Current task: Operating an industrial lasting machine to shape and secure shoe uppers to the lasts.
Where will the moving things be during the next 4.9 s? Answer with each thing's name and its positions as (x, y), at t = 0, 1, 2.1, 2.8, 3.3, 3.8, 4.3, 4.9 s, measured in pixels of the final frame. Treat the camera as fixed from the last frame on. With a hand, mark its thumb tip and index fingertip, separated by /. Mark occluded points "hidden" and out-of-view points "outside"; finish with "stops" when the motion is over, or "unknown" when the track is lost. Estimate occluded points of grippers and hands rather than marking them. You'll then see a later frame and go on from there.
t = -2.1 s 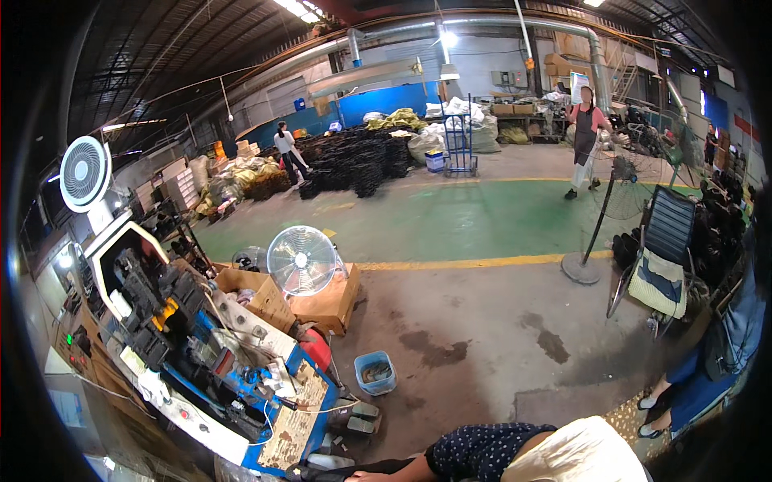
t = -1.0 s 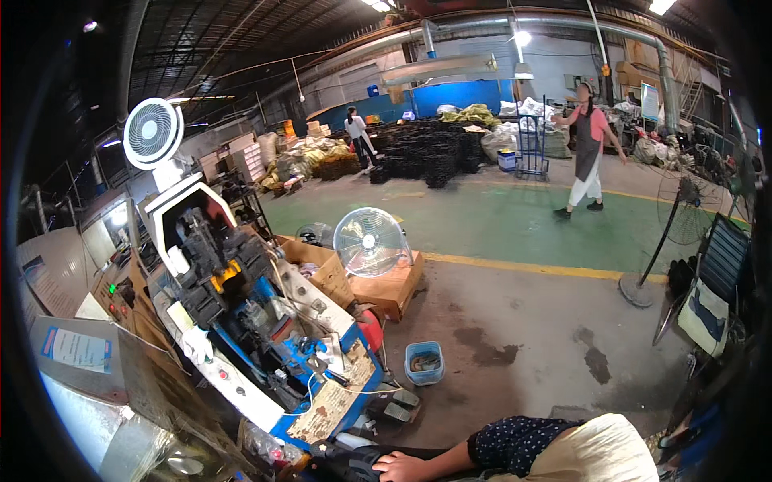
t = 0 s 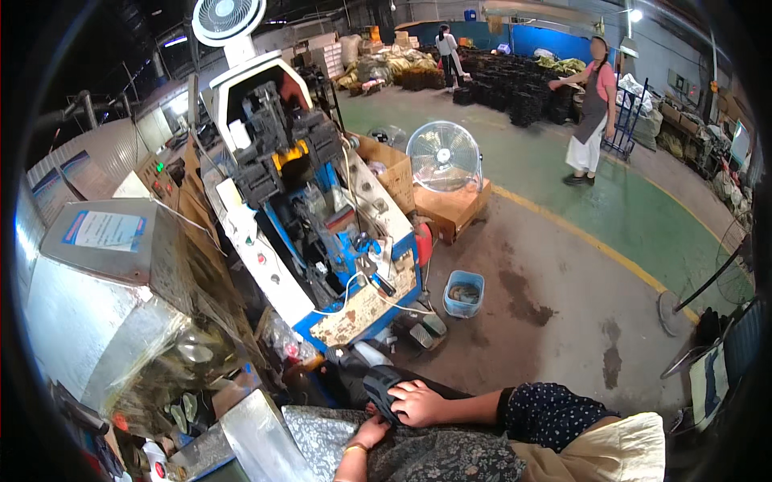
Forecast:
black leather shoe on a green last: hidden hidden hidden hidden hidden (369, 476) (339, 456) (335, 473)
left hand: (389, 424)/(384, 417) (388, 421)/(383, 414) outside unknown
right hand: (400, 417)/(397, 411) (401, 417)/(397, 411) (412, 405)/(405, 400) (394, 428)/(386, 423) (321, 465)/(309, 457) (313, 431)/(310, 427) (298, 426)/(290, 417) (308, 439)/(306, 436)

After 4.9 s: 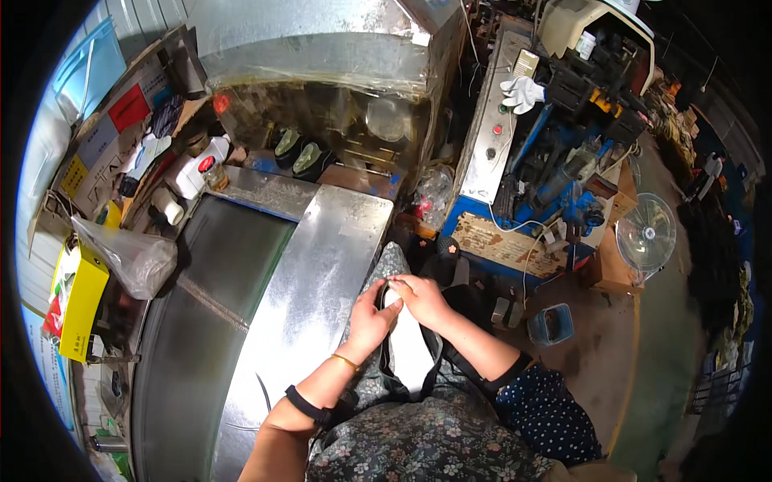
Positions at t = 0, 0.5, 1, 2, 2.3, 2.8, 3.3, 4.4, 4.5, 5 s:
black leather shoe on a green last: (408, 342) (398, 344) (399, 343) (385, 328) (382, 314) (483, 226) (612, 139) hidden hidden hidden
left hand: (400, 302)/(383, 283) (387, 310)/(380, 290) (390, 305)/(379, 287) (372, 317)/(363, 310) (343, 290)/(375, 293) (403, 318)/(404, 305) (404, 334)/(404, 323) (295, 369)/(290, 364) (267, 403)/(256, 395) outside
right hand: (395, 284)/(392, 279) (432, 311)/(410, 326) (427, 313)/(405, 328) (395, 319)/(405, 301) (401, 298)/(395, 289) (501, 265)/(509, 222) (605, 167)/(616, 138) unknown

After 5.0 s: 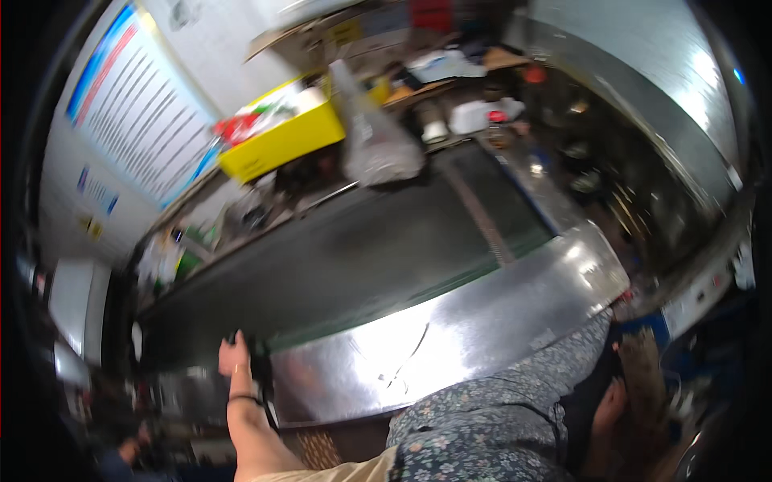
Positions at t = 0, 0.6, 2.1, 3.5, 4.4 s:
black leather shoe on a green last: (251, 365) hidden (609, 429) (582, 375) (557, 332)
left hand: (238, 337)/(224, 341) (386, 331)/(375, 321) (592, 377)/(597, 343) (562, 333)/(553, 338) (525, 349)/(521, 323)
right hand: (614, 383)/(617, 374) (599, 380)/(601, 374) (576, 382)/(592, 362) (560, 378)/(580, 366) (612, 353)/(620, 330)

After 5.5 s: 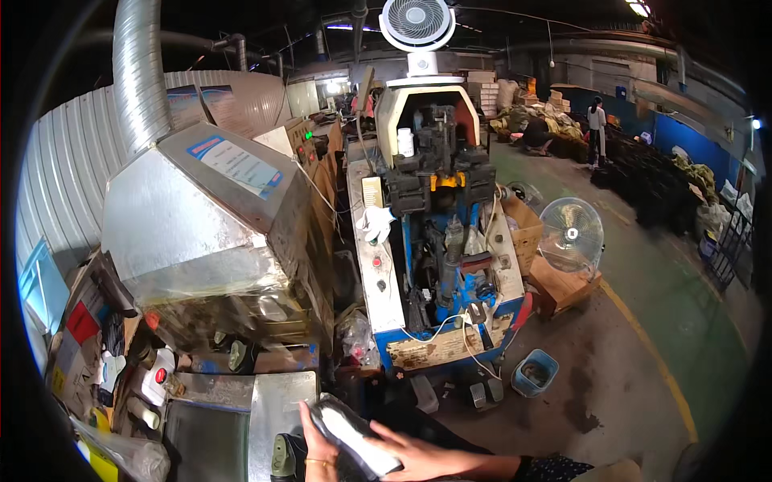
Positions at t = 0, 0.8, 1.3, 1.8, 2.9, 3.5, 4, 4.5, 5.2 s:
black leather shoe on a green last: (355, 439) (366, 459) (429, 443) (329, 382) (259, 357) stops
black leather shoe on a green last: (287, 458) (287, 458) (287, 458) (290, 473) (453, 225) (454, 214) (457, 213) (445, 194) (468, 198)
left hand: (310, 412)/(338, 409) (322, 428)/(346, 425) (420, 453)/(406, 427) outside/(279, 479) outside/(377, 480) (378, 480)/(377, 475) (379, 477)/(377, 472) (383, 480)/(378, 476) outside
right hand: (390, 463)/(377, 421) (337, 429)/(334, 425) (438, 433)/(426, 421) (354, 381)/(348, 370) (466, 273)/(467, 232) (453, 255)/(455, 222) (456, 254)/(457, 221) (447, 223)/(450, 195) (428, 398)/(421, 388)

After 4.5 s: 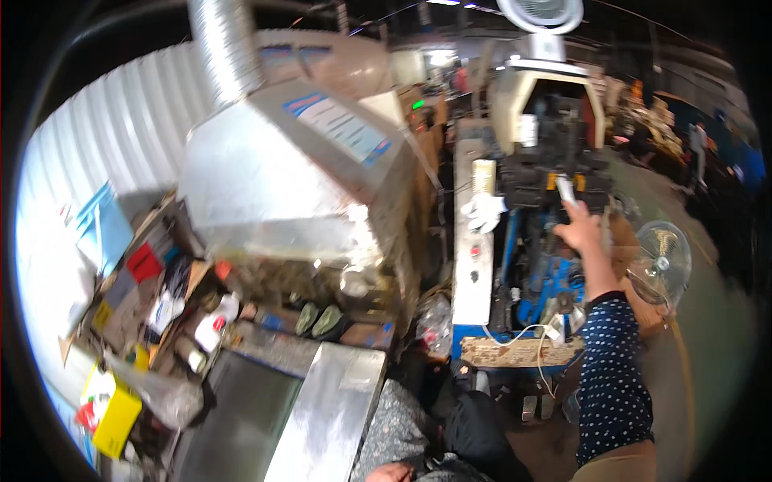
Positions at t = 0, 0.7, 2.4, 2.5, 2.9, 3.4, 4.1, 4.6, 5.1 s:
black leather shoe on a green last: (566, 200) (588, 210) (588, 210) (588, 210) (588, 210) (574, 225) (413, 480) (388, 398) (366, 305)
left hand: (412, 478)/(410, 472) outside (437, 477)/(440, 465) (439, 477)/(442, 464) (437, 478)/(440, 465) (443, 471)/(445, 460) outside/(414, 458) (347, 421)/(337, 401) (355, 416)/(347, 398)
right hand: (561, 232)/(569, 202) (488, 407)/(485, 396) (446, 431)/(445, 422) (448, 430)/(447, 421) (490, 357)/(485, 346) (572, 263)/(583, 228) (435, 477)/(418, 443) (418, 413)/(424, 384) (361, 331)/(377, 302)

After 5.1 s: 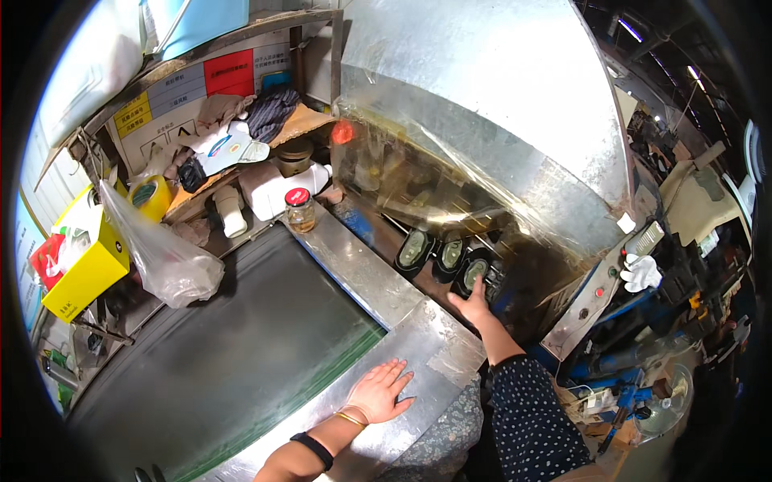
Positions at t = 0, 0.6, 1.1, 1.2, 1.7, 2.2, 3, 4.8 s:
black leather shoe on a green last: (147, 475) (147, 475) outside outside outside outside outside (466, 478)
left hand: (411, 400)/(410, 374) (401, 401)/(398, 376) outside outside outside/(261, 467) (423, 466)/(427, 454) (441, 439)/(446, 419) outside/(408, 464)
right hand: (449, 296)/(479, 273) (416, 474)/(408, 469) (409, 475)/(402, 470) (405, 474)/(399, 468) (392, 475)/(385, 468) (459, 474)/(469, 450) (454, 460)/(451, 464) (446, 464)/(461, 441)

